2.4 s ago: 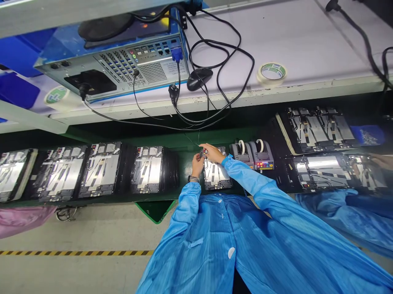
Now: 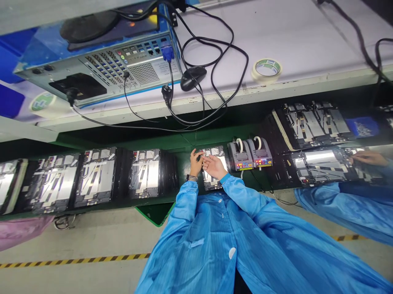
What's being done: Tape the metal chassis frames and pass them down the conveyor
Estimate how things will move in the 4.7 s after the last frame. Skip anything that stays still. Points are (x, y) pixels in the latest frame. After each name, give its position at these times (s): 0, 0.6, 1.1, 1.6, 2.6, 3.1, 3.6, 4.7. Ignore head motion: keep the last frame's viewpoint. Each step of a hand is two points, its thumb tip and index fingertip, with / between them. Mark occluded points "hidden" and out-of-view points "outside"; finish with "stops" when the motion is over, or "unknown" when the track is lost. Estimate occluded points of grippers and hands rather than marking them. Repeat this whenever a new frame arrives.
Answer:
metal chassis frame: (214, 168) (214, 168) (214, 168) (215, 168) (145, 169) (143, 173) stops
left hand: (203, 157)/(204, 154) (204, 156)/(204, 154) (204, 156)/(204, 154) (210, 173)/(203, 165) (144, 172)/(135, 168) (201, 174)/(198, 168) unknown
right hand: (209, 155)/(205, 156) (210, 160)/(203, 158) (216, 163)/(212, 160) (225, 174)/(226, 167) (156, 189)/(159, 171) (242, 174)/(241, 178) (244, 172)/(244, 175) unknown

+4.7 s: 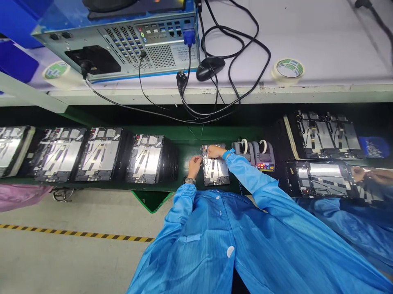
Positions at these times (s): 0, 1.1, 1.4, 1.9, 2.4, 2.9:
left hand: (201, 157)/(201, 157) (205, 157)/(203, 155) (204, 158)/(202, 155) (211, 160)/(200, 153) stops

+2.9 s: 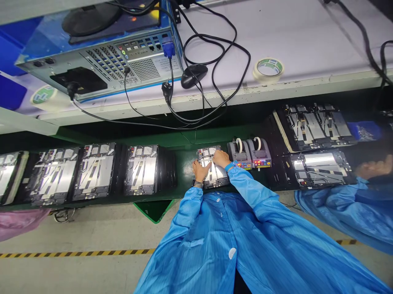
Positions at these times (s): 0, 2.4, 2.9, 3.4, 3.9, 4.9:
small white tape strip: hidden (258, 170) (243, 164) (220, 135) (221, 133) (213, 138)
right hand: (215, 158)/(215, 157) (259, 170)/(265, 172) (244, 166)/(251, 162) (221, 150)/(221, 136) (223, 149)/(220, 135) (218, 153)/(213, 140)

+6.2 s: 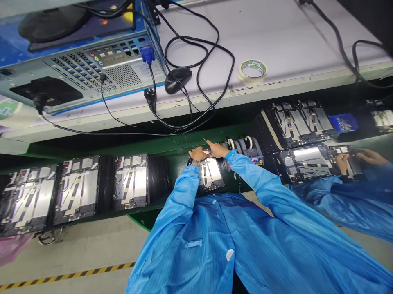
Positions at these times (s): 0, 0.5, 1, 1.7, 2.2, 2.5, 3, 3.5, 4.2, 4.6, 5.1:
small white tape strip: (204, 140) (204, 139) (215, 134) (210, 142) (190, 150) (191, 151) (189, 151) (191, 151) (194, 152) (195, 163) (195, 162)
left hand: (211, 155)/(204, 150) (211, 155)/(205, 150) (212, 155)/(205, 150) (189, 162)/(188, 157) (193, 164)/(190, 160) (193, 163)/(190, 160) (194, 161)/(192, 159) (195, 160)/(192, 160) (195, 160)/(191, 158) (194, 161)/(189, 155) (194, 161)/(193, 156)
right hand: (211, 154)/(207, 141) (209, 156)/(206, 140) (213, 152)/(215, 137) (210, 156)/(210, 143) (198, 161)/(192, 152) (198, 159)/(191, 152) (196, 157)/(189, 152) (199, 157)/(190, 152) (197, 161)/(194, 154) (198, 166)/(195, 162) (199, 163)/(196, 161)

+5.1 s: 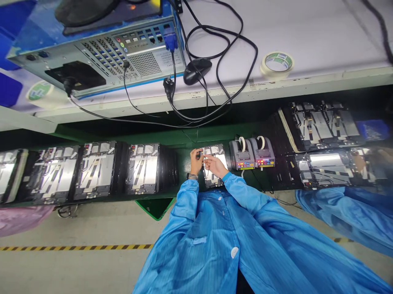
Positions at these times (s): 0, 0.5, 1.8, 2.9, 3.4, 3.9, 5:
metal chassis frame: (214, 167) (214, 167) (214, 167) (213, 167) (173, 176) (141, 165) (139, 169)
left hand: (203, 156)/(202, 151) (203, 156)/(203, 152) (203, 155)/(204, 152) (211, 173)/(203, 166) (166, 184)/(156, 178) (129, 165)/(119, 166) (208, 168)/(201, 161)

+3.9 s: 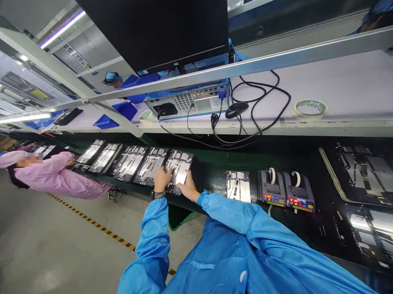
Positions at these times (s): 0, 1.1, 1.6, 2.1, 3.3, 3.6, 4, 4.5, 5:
small white tape strip: (270, 210) (272, 207) (274, 209) (258, 196) (230, 174) (231, 175) (230, 174) (229, 175) hidden
left hand: (172, 167)/(165, 167) (231, 190)/(226, 182) unknown

